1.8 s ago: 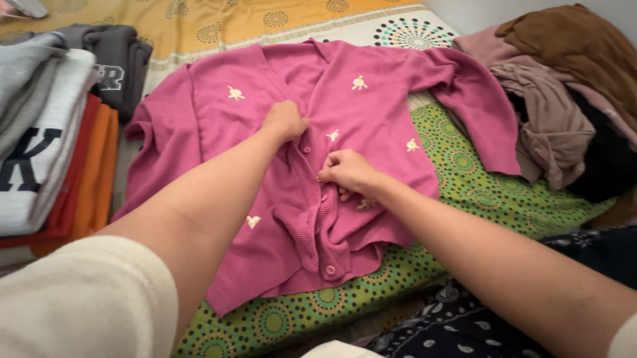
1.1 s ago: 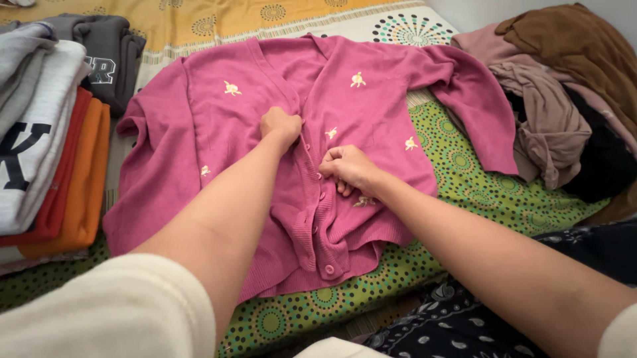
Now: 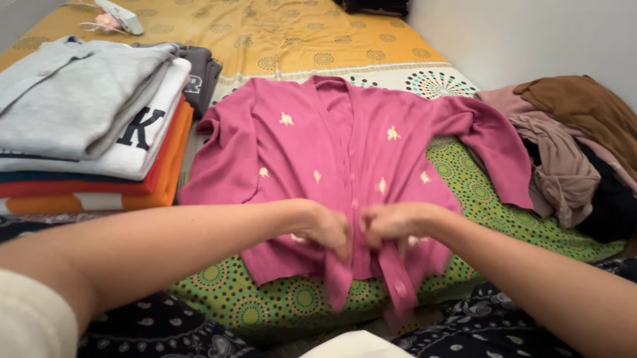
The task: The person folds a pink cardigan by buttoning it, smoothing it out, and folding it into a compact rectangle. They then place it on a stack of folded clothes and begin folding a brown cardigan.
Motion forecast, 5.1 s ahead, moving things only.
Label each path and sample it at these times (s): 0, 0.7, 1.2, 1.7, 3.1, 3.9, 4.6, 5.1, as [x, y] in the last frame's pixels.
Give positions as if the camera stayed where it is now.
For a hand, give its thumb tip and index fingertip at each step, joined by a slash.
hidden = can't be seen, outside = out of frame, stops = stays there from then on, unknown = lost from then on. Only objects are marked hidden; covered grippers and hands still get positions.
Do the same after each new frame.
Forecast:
pink cardigan: [346, 181] [341, 199] [344, 197] [345, 192] [343, 191] [342, 189] [342, 190] [345, 196]
left hand: [340, 262]/[339, 262] [347, 181]/[340, 179] [344, 155]/[339, 157] [337, 154]/[337, 160] [337, 160]/[338, 158] [338, 163]/[338, 157] [338, 160]/[339, 159] [353, 176]/[336, 162]
right hand: [375, 249]/[366, 240] [348, 189]/[349, 190] [350, 157]/[348, 162] [346, 157]/[342, 161] [345, 161]/[344, 160] [344, 157]/[346, 165] [346, 162]/[346, 164] [344, 162]/[350, 168]

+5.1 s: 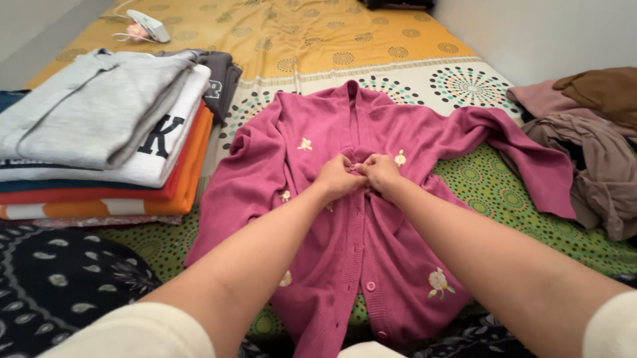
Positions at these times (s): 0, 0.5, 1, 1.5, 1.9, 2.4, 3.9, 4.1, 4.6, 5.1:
left hand: [364, 179]/[347, 164] [345, 179]/[342, 173] [340, 184]/[339, 187] [343, 185]/[336, 182] [348, 188]/[345, 189] [351, 187]/[353, 190] [347, 189]/[347, 191] [348, 185]/[350, 188] [346, 182]/[346, 182] [368, 202]/[351, 189]
right hand: [355, 164]/[361, 170] [367, 188]/[364, 185] [348, 192]/[352, 187] [349, 188]/[348, 190] [357, 186]/[358, 190] [362, 188]/[362, 191] [354, 191]/[356, 196] [356, 188]/[356, 193] [355, 183]/[353, 186] [365, 169]/[360, 175]

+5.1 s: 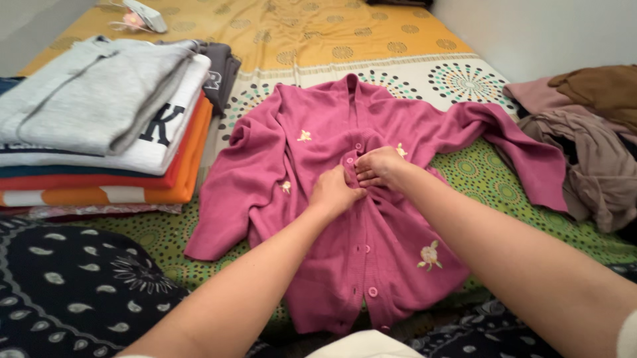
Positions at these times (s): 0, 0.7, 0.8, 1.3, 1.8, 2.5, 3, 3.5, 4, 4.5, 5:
left hand: [364, 192]/[346, 180] [346, 183]/[340, 187] [346, 183]/[340, 188] [346, 185]/[343, 189] [344, 176]/[345, 183] [348, 182]/[348, 180] [353, 184]/[352, 180] [346, 177]/[348, 181] [341, 165]/[339, 168] [353, 188]/[344, 188] [340, 198]/[332, 199]
right hand: [360, 161]/[356, 166] [353, 186]/[353, 185] [350, 187]/[352, 185] [353, 183]/[354, 188] [351, 181]/[362, 183] [357, 181]/[356, 182] [355, 180]/[355, 184] [355, 177]/[356, 179] [357, 168]/[354, 170] [357, 188]/[354, 193] [353, 197]/[355, 198]

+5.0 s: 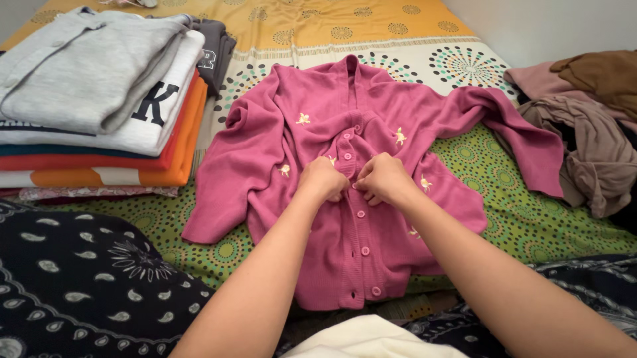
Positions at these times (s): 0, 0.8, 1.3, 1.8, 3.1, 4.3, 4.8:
left hand: [346, 185]/[337, 186] [346, 176]/[349, 183] [349, 185]/[350, 188] [349, 181]/[351, 181] [348, 178]/[352, 177] [347, 190]/[337, 195] [343, 187]/[341, 194]

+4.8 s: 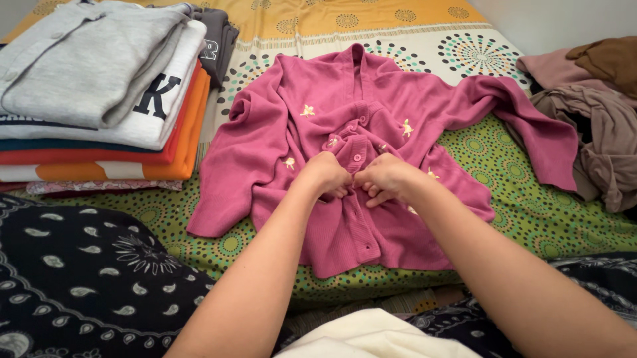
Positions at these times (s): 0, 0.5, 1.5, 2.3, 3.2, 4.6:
left hand: [348, 181]/[345, 187] [348, 175]/[346, 182] [353, 183]/[352, 180] [347, 173]/[348, 174] [355, 201]/[347, 213] [348, 136]/[345, 132]
right hand: [355, 180]/[361, 185] [357, 178]/[359, 182] [357, 172]/[356, 182] [357, 174]/[358, 176] [357, 205]/[362, 205] [356, 138]/[357, 142]

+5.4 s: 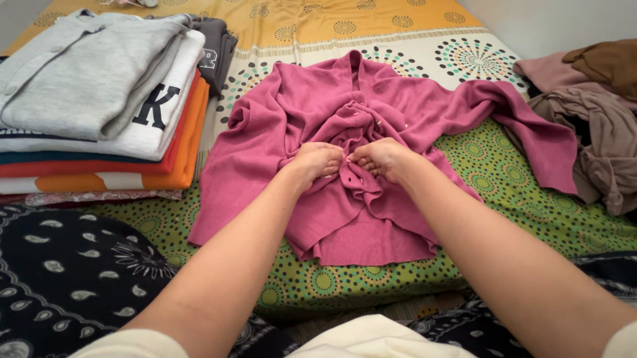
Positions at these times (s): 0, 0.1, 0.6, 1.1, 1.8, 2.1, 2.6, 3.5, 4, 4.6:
left hand: [340, 153]/[344, 153] [338, 154]/[343, 154] [349, 165]/[348, 156] [353, 163]/[352, 157] [356, 163]/[346, 174] [358, 180]/[354, 184] [359, 191]/[350, 191] [362, 187]/[347, 178] [360, 176]/[361, 182] [368, 190]/[361, 192]
right hand: [350, 157]/[353, 160] [352, 157]/[355, 160] [358, 154]/[352, 160] [358, 158]/[360, 163] [361, 163]/[365, 163] [364, 180]/[365, 174] [364, 186]/[369, 188] [362, 180]/[369, 180] [372, 179]/[372, 184] [372, 180]/[374, 181]

